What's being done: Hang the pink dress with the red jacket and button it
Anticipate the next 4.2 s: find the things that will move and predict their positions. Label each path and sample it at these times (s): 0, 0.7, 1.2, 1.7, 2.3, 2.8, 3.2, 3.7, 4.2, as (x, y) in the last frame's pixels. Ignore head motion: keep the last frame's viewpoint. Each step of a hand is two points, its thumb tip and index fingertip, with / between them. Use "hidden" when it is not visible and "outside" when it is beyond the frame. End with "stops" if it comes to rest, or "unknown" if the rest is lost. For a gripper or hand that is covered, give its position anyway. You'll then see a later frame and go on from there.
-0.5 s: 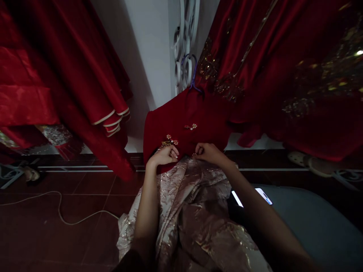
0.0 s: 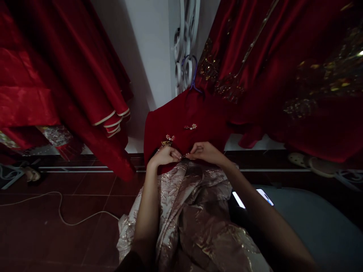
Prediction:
left hand: (179, 161)/(182, 159) (178, 161)/(180, 161) (174, 159)/(177, 157) (181, 162)/(180, 161) (181, 160)/(181, 159) (180, 160)/(180, 158) (178, 155)/(179, 154) (172, 141)/(174, 140) (174, 141)/(177, 141)
right hand: (188, 157)/(192, 155) (184, 158)/(187, 157) (189, 153)/(189, 154) (195, 165)/(194, 164) (186, 159)/(187, 156) (184, 159)/(187, 157) (185, 159)/(187, 157) (198, 163)/(199, 160) (197, 165)/(197, 162)

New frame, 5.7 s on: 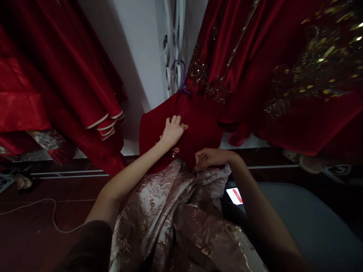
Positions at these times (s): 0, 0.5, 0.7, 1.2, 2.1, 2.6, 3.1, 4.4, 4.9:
red jacket with gold clasps: (183, 127) (184, 130) (183, 129) (181, 121) (183, 113) (183, 113) (151, 154) (149, 157) (149, 157)
pink brocade dress: (179, 209) (179, 209) (179, 209) (179, 209) (179, 209) (179, 209) (179, 197) (179, 202) (180, 204)
left hand: (185, 129)/(183, 128) (188, 130)/(187, 128) (183, 127)/(185, 127) (171, 128)/(175, 119) (142, 122)/(144, 112) (139, 120)/(141, 121) (153, 150)/(151, 142) (185, 137)/(183, 137) (176, 148)/(171, 147)
right hand: (199, 171)/(199, 167) (193, 170)/(190, 165) (189, 164)/(189, 160) (178, 108)/(186, 105) (210, 112)/(211, 108) (213, 104)/(216, 115) (228, 106)/(225, 106) (214, 130)/(212, 131) (229, 128)/(228, 128)

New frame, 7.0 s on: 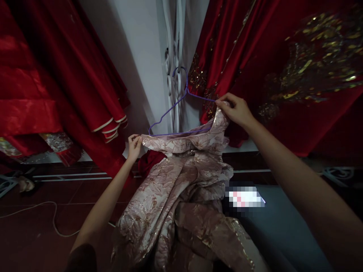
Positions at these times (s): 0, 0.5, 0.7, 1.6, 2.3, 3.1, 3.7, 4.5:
red jacket with gold clasps: (150, 160) (150, 160) (150, 160) (150, 158) (150, 147) (149, 140) (157, 132) (189, 121)
pink brocade dress: (179, 196) (181, 194) (181, 193) (182, 193) (184, 195) (184, 200) (179, 203) (179, 203)
left hand: (141, 139)/(142, 139) (156, 118)/(158, 119) (153, 134)/(153, 135) (149, 147)/(149, 148) (171, 100)/(167, 103) (166, 99)/(160, 106) (171, 99)/(169, 107) (170, 109)/(168, 108)
right hand: (217, 103)/(217, 104) (215, 105)/(216, 109) (213, 105)/(216, 109) (212, 105)/(216, 109) (209, 108)/(214, 114) (181, 116)/(180, 118) (185, 129)/(185, 125) (251, 116)/(247, 112)

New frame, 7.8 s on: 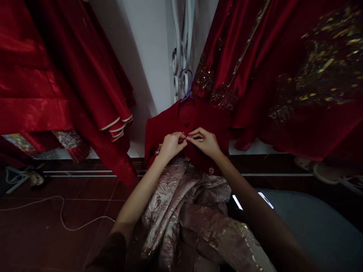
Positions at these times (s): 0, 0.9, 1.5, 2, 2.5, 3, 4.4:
left hand: (186, 141)/(187, 140) (180, 142)/(184, 138) (163, 139)/(165, 144) (169, 145)/(171, 143) (171, 148)/(171, 143) (173, 147)/(172, 142) (168, 163)/(166, 158)
right hand: (189, 140)/(190, 136) (202, 154)/(197, 130) (214, 146)/(211, 140) (172, 147)/(174, 141) (173, 145)/(171, 139) (175, 145)/(173, 137) (193, 160)/(193, 155)

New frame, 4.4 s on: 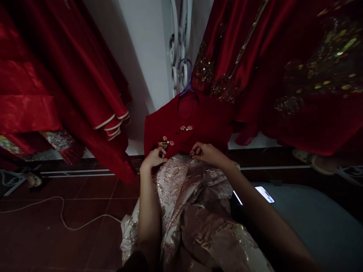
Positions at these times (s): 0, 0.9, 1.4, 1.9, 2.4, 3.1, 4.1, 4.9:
left hand: (168, 162)/(166, 156) (177, 158)/(178, 155) (178, 157)/(179, 156) stops
right hand: (194, 157)/(193, 152) (191, 153)/(191, 150) (183, 150)/(182, 150) (182, 150)/(183, 148) (181, 150)/(183, 149) (181, 153)/(181, 151) (195, 144)/(194, 143) (184, 156)/(185, 154)

